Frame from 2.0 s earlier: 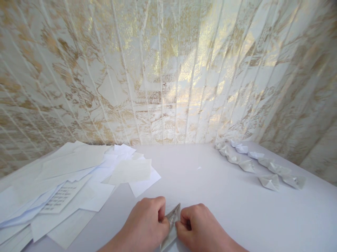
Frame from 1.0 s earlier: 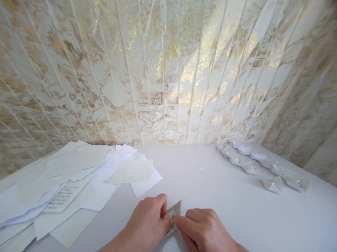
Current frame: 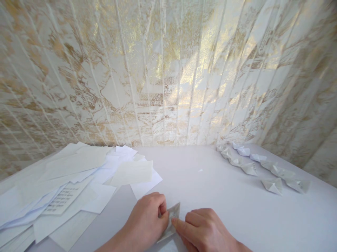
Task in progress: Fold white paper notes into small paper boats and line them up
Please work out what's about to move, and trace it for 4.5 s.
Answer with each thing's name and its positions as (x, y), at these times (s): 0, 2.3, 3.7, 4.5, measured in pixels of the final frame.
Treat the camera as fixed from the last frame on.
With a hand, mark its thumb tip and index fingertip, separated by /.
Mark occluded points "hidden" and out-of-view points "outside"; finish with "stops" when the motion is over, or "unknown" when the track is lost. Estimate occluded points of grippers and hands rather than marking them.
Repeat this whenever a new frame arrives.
folded paper boat: (171, 221) (326, 200) hidden hidden
white paper note with handwriting: (132, 172) (132, 172) (167, 198) (169, 206)
left hand: (163, 212)/(162, 219) (170, 214)/(168, 223) unknown
right hand: (183, 223)/(177, 231) (319, 184)/(303, 180) (186, 198)/(183, 189) (187, 196)/(185, 185)

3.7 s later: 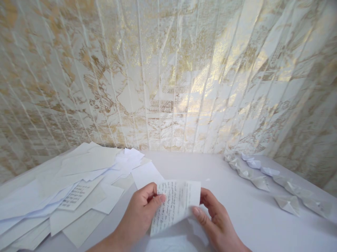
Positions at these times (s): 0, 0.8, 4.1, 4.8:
white paper note with handwriting: (175, 204) (176, 214) (178, 225) (177, 233)
right hand: (195, 207)/(191, 197) (195, 205)/(194, 193) (192, 226)/(182, 201) (194, 239)/(187, 235)

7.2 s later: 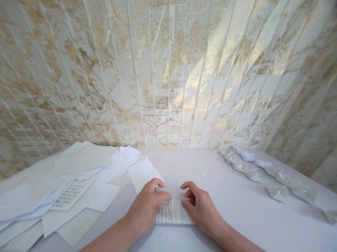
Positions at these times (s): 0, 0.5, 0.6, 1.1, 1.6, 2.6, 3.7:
white paper note with handwriting: (175, 210) (174, 211) (174, 213) (173, 214) (173, 214) (174, 215) (176, 222)
left hand: (154, 206)/(170, 203) (167, 206)/(171, 217) (170, 207)/(172, 215) (174, 214)/(173, 210) (169, 220)/(172, 211) (147, 228)/(170, 211) (158, 247)/(176, 232)
right hand: (188, 201)/(181, 192) (183, 203)/(179, 208) (182, 204)/(178, 212) (182, 212)/(176, 214) (186, 220)/(175, 215) (205, 226)/(175, 212) (185, 213)/(181, 213)

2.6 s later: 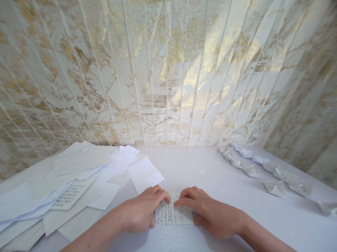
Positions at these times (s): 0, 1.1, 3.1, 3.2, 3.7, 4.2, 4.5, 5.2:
white paper note with handwriting: (173, 211) (176, 218) (171, 219) (171, 221) (168, 226) (171, 227) (171, 212) (171, 212)
left hand: (147, 225)/(169, 207) (159, 243)/(175, 227) (162, 231)/(158, 245) (159, 229)/(155, 242) (156, 239)/(157, 220) (160, 233)/(161, 218) (166, 206)/(167, 209) (165, 203)/(171, 203)
right hand: (204, 222)/(175, 209) (185, 209)/(180, 210) (180, 217)/(180, 226) (178, 215)/(178, 223) (182, 226)/(176, 225) (183, 227)/(180, 229) (181, 211)/(185, 218) (180, 210)/(184, 219)

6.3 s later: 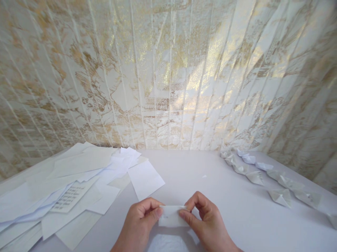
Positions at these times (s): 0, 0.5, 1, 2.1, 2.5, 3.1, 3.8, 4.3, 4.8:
white paper note with handwriting: (172, 216) (171, 224) (179, 213) (176, 217) (174, 216) (178, 213) (177, 215) (175, 222) (175, 222)
left hand: (164, 206)/(164, 216) (172, 210)/(169, 219) (175, 215)/(170, 208) (172, 204)/(166, 214) (180, 213)/(178, 213) (178, 226)/(173, 216) (181, 215)/(174, 220) (177, 209)/(173, 218) (172, 203)/(168, 213)
right hand: (181, 210)/(189, 213) (178, 218)/(178, 225) (183, 203)/(188, 213) (179, 210)/(188, 221) (178, 211)/(188, 223) (183, 204)/(189, 215) (182, 207)/(189, 219) (179, 210)/(186, 222) (178, 210)/(186, 222)

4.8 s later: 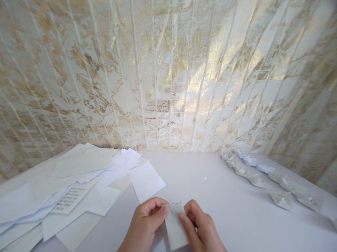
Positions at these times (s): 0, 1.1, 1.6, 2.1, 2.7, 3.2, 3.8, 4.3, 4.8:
white paper note with handwriting: (176, 225) (170, 238) (174, 213) (174, 218) (174, 220) (176, 215) (177, 208) stops
left hand: (173, 206)/(169, 216) (172, 217)/(172, 227) (167, 204)/(162, 212) (180, 235)/(178, 214) (173, 240)/(177, 215) (176, 230)/(173, 218) (175, 221)/(169, 218) (169, 207)/(169, 215) (170, 207)/(164, 216)
right hand: (179, 213)/(187, 225) (175, 229)/(182, 234) (180, 211)/(186, 222) (171, 225)/(173, 227) (185, 204)/(191, 220) (178, 213)/(184, 221) (184, 204)/(187, 213) (185, 204)/(184, 211) (185, 209)/(186, 199)

